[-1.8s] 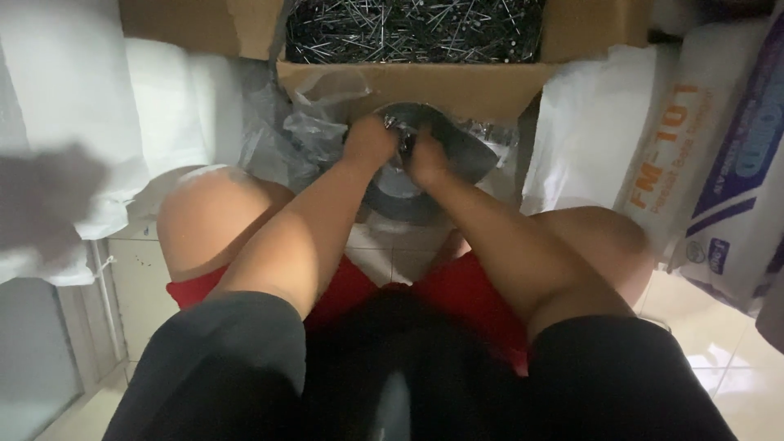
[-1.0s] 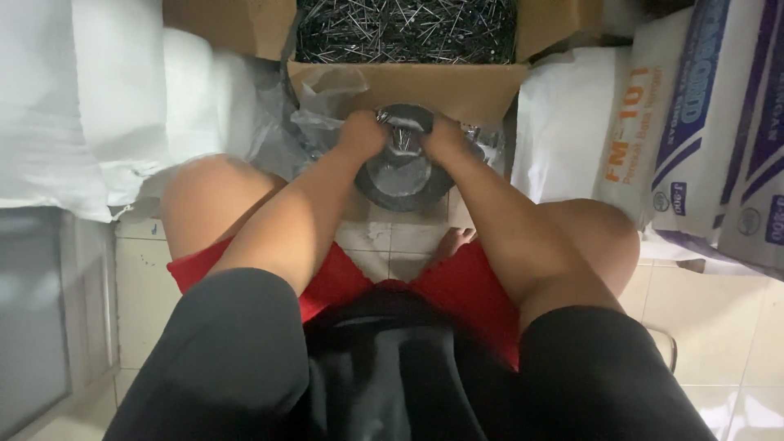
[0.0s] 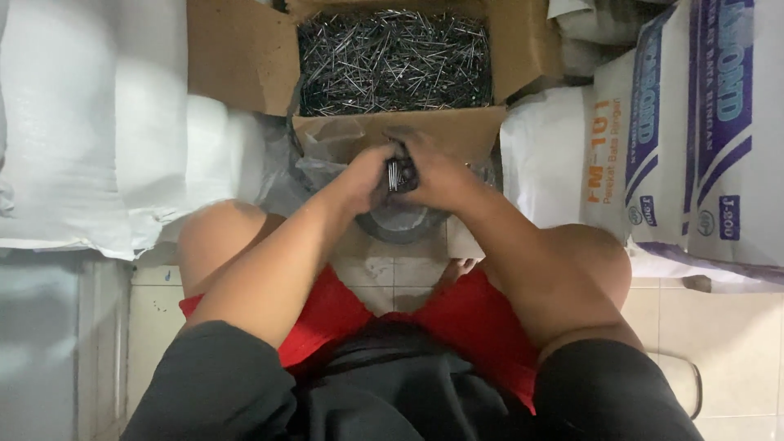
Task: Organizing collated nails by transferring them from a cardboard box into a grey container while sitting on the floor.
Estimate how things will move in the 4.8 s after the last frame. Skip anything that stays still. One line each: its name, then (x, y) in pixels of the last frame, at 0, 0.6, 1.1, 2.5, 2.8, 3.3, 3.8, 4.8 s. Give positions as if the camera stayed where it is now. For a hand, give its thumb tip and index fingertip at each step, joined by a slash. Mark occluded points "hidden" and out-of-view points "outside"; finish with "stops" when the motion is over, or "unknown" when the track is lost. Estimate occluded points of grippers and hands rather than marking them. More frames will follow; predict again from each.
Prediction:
bundle of steel nails: (396, 174) (399, 149) (398, 152) (406, 156) (403, 152) (398, 151) (389, 137) (404, 157)
small bunch of steel nails: hidden hidden hidden (455, 119) (459, 112) (446, 123) (446, 127) (446, 134)
left hand: (409, 158)/(416, 164) (409, 151)/(418, 152) (423, 154)/(417, 158) (404, 153)/(412, 156) (401, 150)/(422, 155) (418, 152)/(419, 154) (409, 130)/(410, 130) (420, 157)/(418, 160)
right hand: (386, 197)/(395, 134) (416, 136)/(421, 122) (419, 131)/(418, 128) (469, 87)/(456, 94) (436, 116)/(436, 112) (423, 134)/(427, 127) (413, 170)/(408, 160) (420, 146)/(422, 127)

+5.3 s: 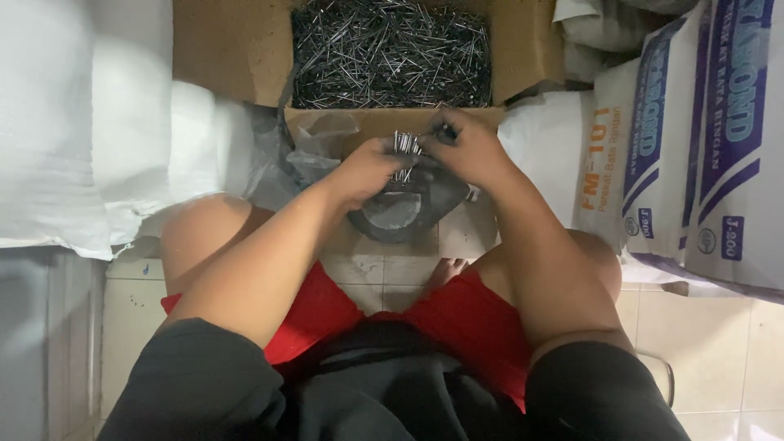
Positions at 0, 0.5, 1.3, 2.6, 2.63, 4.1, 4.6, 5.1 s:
bundle of steel nails: (404, 156) (405, 153) (387, 132) (407, 165) (407, 165) (391, 141) (383, 131) (381, 129)
small bunch of steel nails: (446, 130) hidden hidden hidden hidden hidden hidden (436, 170)
left hand: (435, 162)/(436, 161) (432, 160)/(429, 162) (408, 123)/(402, 122) (422, 172)/(415, 178) (424, 172)/(417, 177) (418, 135)/(417, 134) (391, 131)/(403, 120) (391, 127)/(400, 116)
right hand: (426, 147)/(431, 136) (425, 148)/(427, 135) (425, 161)/(421, 151) (419, 153)/(426, 134) (420, 151)/(425, 133) (433, 150)/(452, 153) (414, 177)/(418, 150) (413, 175)/(417, 157)

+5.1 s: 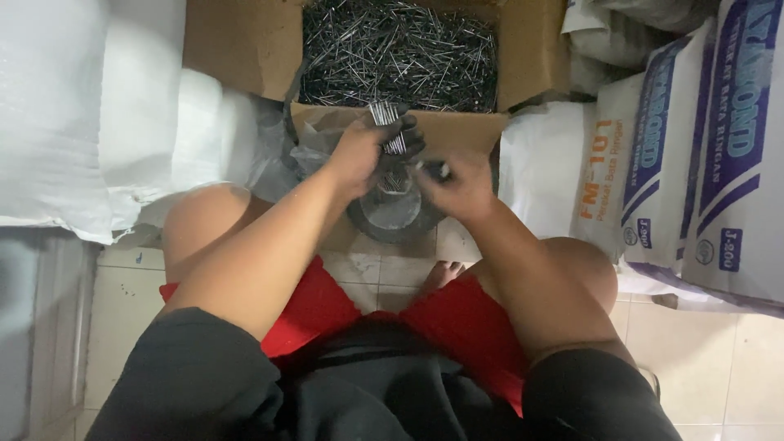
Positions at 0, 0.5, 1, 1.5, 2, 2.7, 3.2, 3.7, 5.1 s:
bundle of steel nails: (388, 127) (410, 152) (416, 177) (419, 153) (413, 157) (420, 171) (419, 167) (419, 165) (411, 164)
small bunch of steel nails: (441, 172) (455, 139) (458, 139) (461, 138) (464, 138) (455, 147) (451, 153) (466, 135) (444, 151)
left hand: (399, 126)/(408, 116) (422, 150)/(422, 152) (418, 173)/(424, 165) (401, 123)/(442, 137) (410, 147)/(428, 147) (427, 177)/(423, 173) (435, 172)/(426, 172) (424, 152)/(430, 154) (405, 152)/(418, 150)
right hand: (418, 175)/(423, 157) (427, 153)/(442, 138) (423, 152)/(427, 144) (420, 171)/(417, 170) (436, 139)/(447, 126) (430, 154)/(438, 135) (430, 155)/(439, 141) (446, 148)/(450, 136) (423, 151)/(430, 138)

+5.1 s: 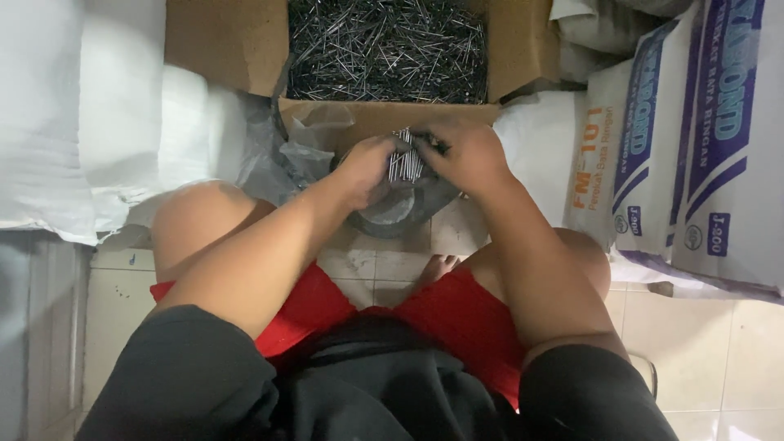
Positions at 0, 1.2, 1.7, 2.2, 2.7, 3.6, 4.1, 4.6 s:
small bunch of steel nails: (436, 143) hidden (461, 119) (453, 126) (446, 133) (451, 123) (456, 122) (461, 120)
left hand: (397, 146)/(411, 143) (415, 164)/(419, 164) (417, 167)/(422, 167) (395, 125)/(412, 137) (407, 155)/(418, 157) (415, 157)/(422, 163) (384, 116)/(421, 142) (393, 118)/(416, 137)
right hand: (415, 144)/(422, 130) (411, 151)/(419, 127) (442, 131)/(438, 122) (412, 167)/(413, 152) (422, 142)/(427, 131) (436, 135)/(433, 124) (428, 164)/(427, 165) (437, 122)/(445, 98)

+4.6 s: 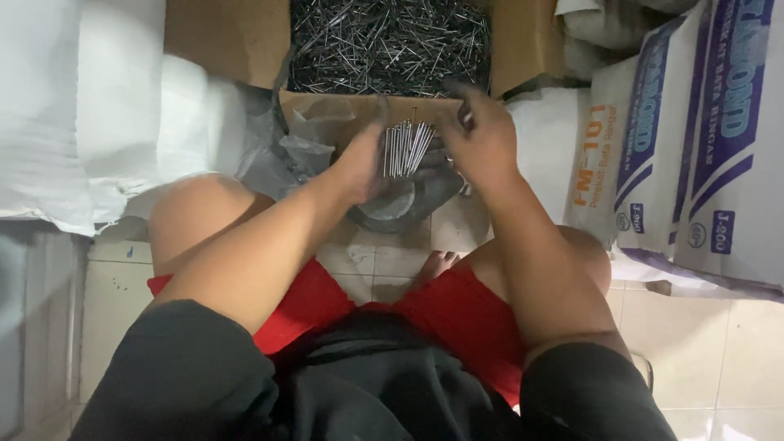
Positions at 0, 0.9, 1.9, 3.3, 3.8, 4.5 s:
bundle of steel nails: (405, 149) (407, 157) (399, 145) (407, 147) (397, 132) (387, 129)
small bunch of steel nails: (467, 119) (451, 124) hidden (456, 125) hidden hidden
left hand: (399, 115)/(422, 135) (406, 123)/(427, 137) (368, 98)/(420, 136) (430, 145)/(424, 151) (426, 125)/(421, 126) (392, 153)/(398, 128)
right hand: (443, 121)/(451, 96) (427, 132)/(430, 125) (412, 170)/(410, 159) (427, 134)/(436, 126) (417, 173)/(417, 150) (413, 172)/(423, 154)

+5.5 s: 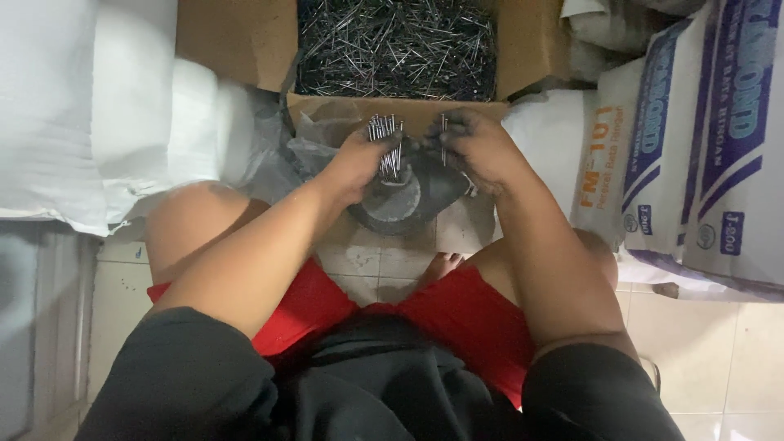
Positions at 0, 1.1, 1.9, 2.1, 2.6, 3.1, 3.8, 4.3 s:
bundle of steel nails: (386, 143) (377, 142) (376, 152) (376, 153) (378, 156) hidden hidden (405, 214)
small bunch of steel nails: (443, 138) (433, 125) (416, 151) (413, 156) (395, 173) (398, 172) (398, 172) hidden
left hand: (404, 138)/(399, 139) (389, 138)/(389, 139) (378, 144)/(373, 153) (374, 160)/(370, 166) (375, 159)/(372, 166) (375, 167)/(371, 174) (370, 156)/(364, 158) (388, 159)/(430, 184)
right hand: (433, 137)/(434, 122) (435, 109)/(431, 113) (424, 156)/(421, 147) (417, 162)/(416, 148) (398, 189)/(401, 172) (414, 176)/(420, 173) (424, 168)/(430, 151) (404, 257)/(404, 181)

